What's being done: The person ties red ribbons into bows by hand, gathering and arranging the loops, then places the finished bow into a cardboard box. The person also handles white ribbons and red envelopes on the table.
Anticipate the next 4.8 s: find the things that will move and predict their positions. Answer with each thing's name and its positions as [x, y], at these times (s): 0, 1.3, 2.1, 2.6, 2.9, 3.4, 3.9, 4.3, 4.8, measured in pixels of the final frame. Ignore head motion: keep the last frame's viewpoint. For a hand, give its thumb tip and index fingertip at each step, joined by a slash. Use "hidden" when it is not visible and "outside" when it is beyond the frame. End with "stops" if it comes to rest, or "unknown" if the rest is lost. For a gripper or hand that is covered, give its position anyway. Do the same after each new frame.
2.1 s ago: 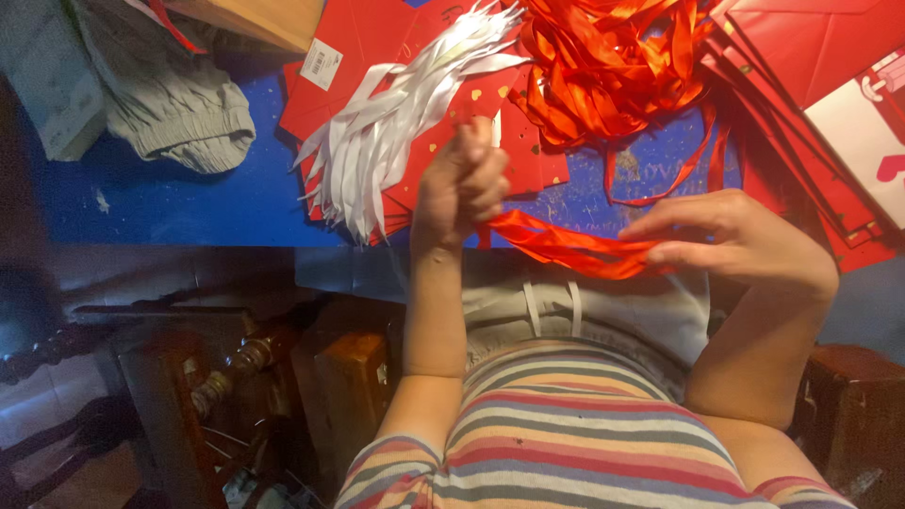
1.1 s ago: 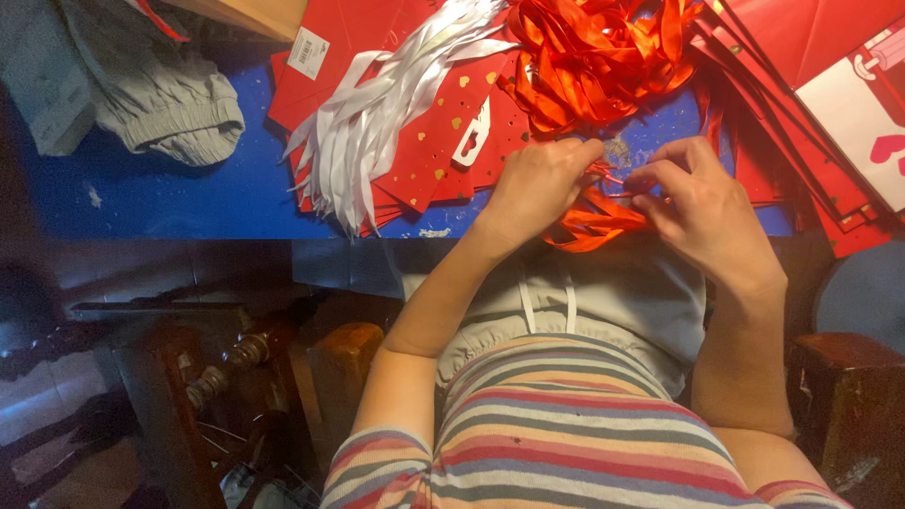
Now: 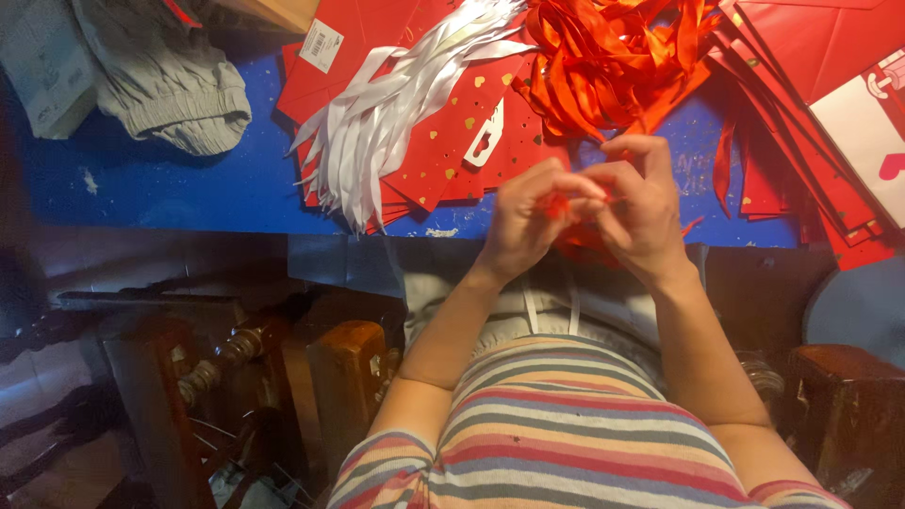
bunch of red ribbons: [580, 229] [547, 250] [575, 231] [550, 220] [535, 223] stops
left hand: [588, 210]/[588, 198] [555, 187]/[571, 190] [602, 164]/[614, 180] [520, 154]/[545, 185] [483, 145]/[509, 175] [511, 141]/[533, 169] [516, 150]/[537, 178] stops
right hand: [590, 196]/[592, 177] [690, 228]/[707, 231] [616, 193]/[625, 178] [698, 174]/[732, 144] [688, 168]/[694, 167] [656, 156]/[651, 147] [597, 159]/[566, 146] [614, 142]/[597, 134] [684, 101]/[688, 96]

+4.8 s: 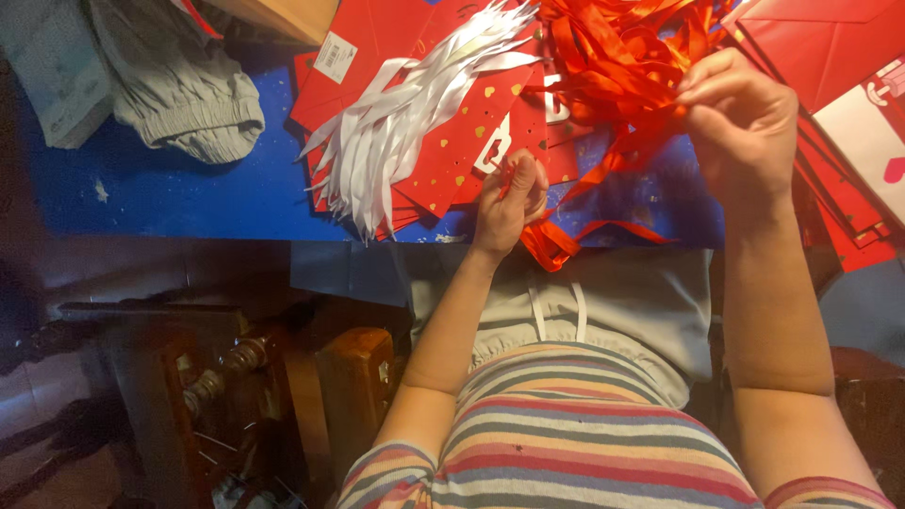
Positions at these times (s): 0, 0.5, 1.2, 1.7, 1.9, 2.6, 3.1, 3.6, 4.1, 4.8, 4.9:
bunch of red ribbons: [542, 238] [545, 235] [581, 211] [487, 258] [446, 273] [516, 237] [561, 225] [477, 234] [515, 226] [576, 230] [577, 228]
left hand: [523, 161]/[540, 188] [523, 155]/[542, 182] [600, 154]/[621, 131] [421, 198]/[438, 206] [371, 198]/[371, 216] [482, 144]/[502, 160] [568, 157]/[588, 135] [392, 177]/[431, 213] [498, 171]/[516, 198] [584, 174]/[607, 178] [570, 164]/[606, 165]
right hand: [685, 112]/[690, 107] [688, 87]/[694, 67] [613, 157]/[612, 139] [596, 167]/[569, 159] [653, 135]/[636, 124] [577, 135]/[584, 140] [572, 158]/[583, 159] [669, 140]/[648, 130] [672, 158]/[679, 156] [617, 191]/[632, 192] [605, 206]/[621, 199]

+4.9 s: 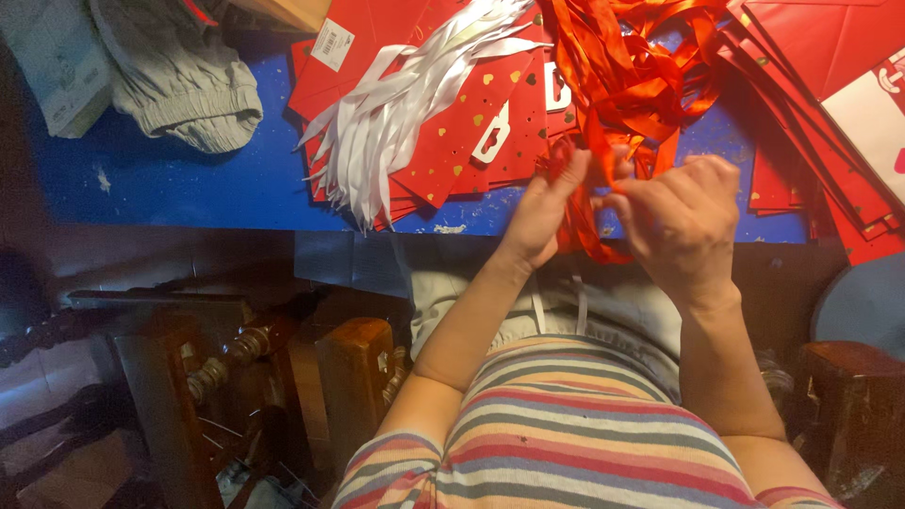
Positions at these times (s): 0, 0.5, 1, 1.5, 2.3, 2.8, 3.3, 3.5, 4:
bunch of red ribbons: [580, 221] [566, 225] [557, 233] [572, 228] [517, 266] [530, 259] [565, 243] [566, 241] [572, 231]
left hand: [573, 155]/[610, 156] [542, 142]/[575, 149] [545, 149]/[573, 167] [576, 156]/[599, 153] [483, 218]/[485, 259] [534, 173]/[546, 214] [592, 199]/[591, 198] [575, 167]/[588, 176] [542, 140]/[568, 145]
right hand: [608, 198]/[624, 190] [606, 243]/[612, 234] [625, 115]/[623, 92] [593, 173]/[603, 169] [686, 181]/[690, 174] [598, 166]/[602, 159] [697, 121]/[697, 118] [697, 122]/[698, 114] [639, 179]/[650, 182]

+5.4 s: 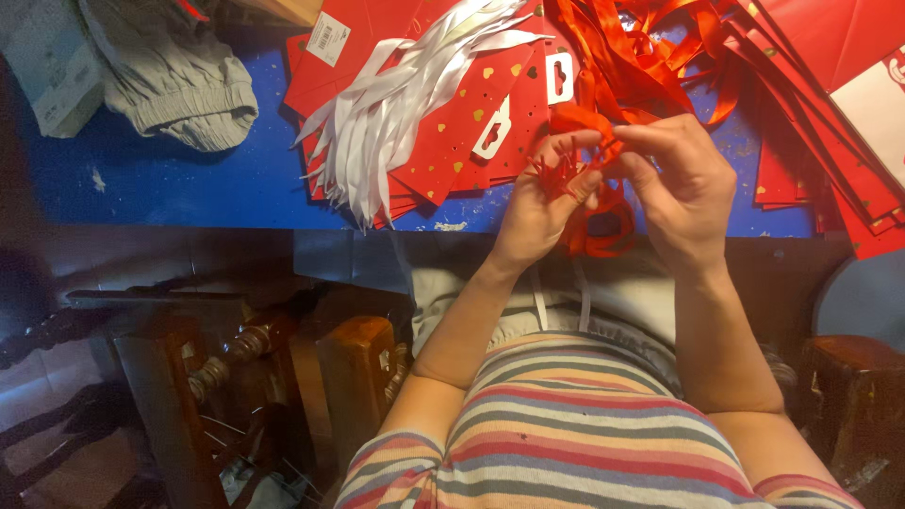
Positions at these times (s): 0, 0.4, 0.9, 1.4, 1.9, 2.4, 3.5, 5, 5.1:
left hand: [601, 173]/[600, 139] [602, 184]/[596, 177] [593, 183]/[600, 173] [597, 175]/[612, 161] [591, 167]/[617, 145] [553, 162]/[589, 162] [604, 245]/[619, 202] [587, 159]/[619, 153] [595, 156]/[623, 154]
right hand: [620, 157]/[619, 135] [611, 169]/[610, 149] [638, 162]/[635, 160] [612, 170]/[617, 163] [602, 181]/[600, 174] [619, 171]/[620, 148] [598, 210]/[590, 151] [662, 134]/[657, 137] [644, 145]/[647, 148]

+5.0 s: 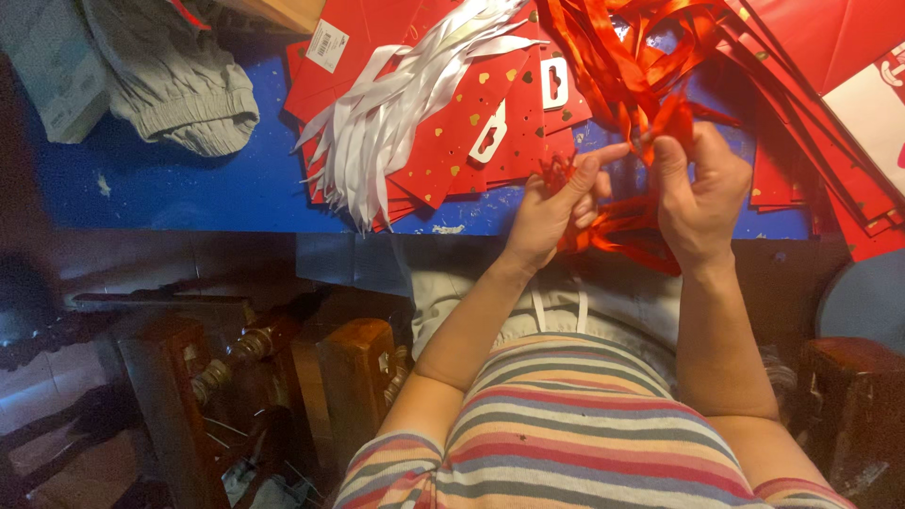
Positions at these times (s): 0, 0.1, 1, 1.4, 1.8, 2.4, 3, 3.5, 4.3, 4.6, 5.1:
bunch of red ribbons: [588, 229] [588, 227] [598, 223] [573, 216] [527, 228] [560, 247] [572, 237] [580, 234] [573, 233] [582, 239] [593, 228]
left hand: [585, 162]/[617, 156] [592, 159]/[621, 157] [604, 169]/[626, 149] [559, 150]/[580, 167] [463, 131]/[490, 153] [569, 176]/[576, 207] [600, 189]/[609, 154] [585, 194]/[592, 162] [609, 183]/[603, 144] [612, 190]/[639, 179] [611, 177]/[626, 185]
right hand: [660, 137]/[655, 141] [641, 148]/[645, 151] [621, 181]/[635, 196] [591, 220]/[600, 213] [660, 215]/[658, 194] [636, 136]/[655, 134] [610, 178]/[623, 184] [636, 197]/[633, 188] [643, 183]/[630, 170] [624, 270]/[606, 249] [616, 194]/[622, 183]

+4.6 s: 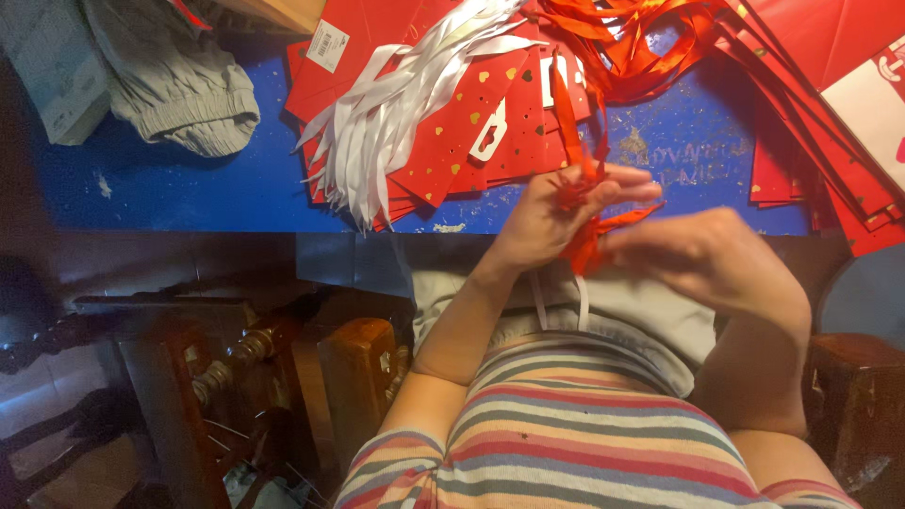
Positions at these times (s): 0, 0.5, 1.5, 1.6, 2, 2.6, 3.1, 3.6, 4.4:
bunch of red ribbons: [583, 238] [594, 227] [572, 242] [571, 239] [568, 233] [565, 227] [587, 230] [558, 217] [524, 272]
left hand: [613, 188]/[639, 177] [611, 175]/[626, 184] [578, 158]/[617, 150] [566, 152]/[612, 147] [569, 148]/[597, 151] [548, 138]/[576, 146] [620, 182]/[628, 182] [530, 165]/[553, 177] [460, 185]/[461, 220]
right hand: [625, 268]/[606, 247] [617, 192]/[623, 181] [622, 159]/[631, 155] [613, 177]/[619, 174] [615, 212]/[622, 202] [676, 166]/[668, 168] [629, 182]/[624, 168] [596, 236]/[617, 151] [679, 120]/[685, 111]

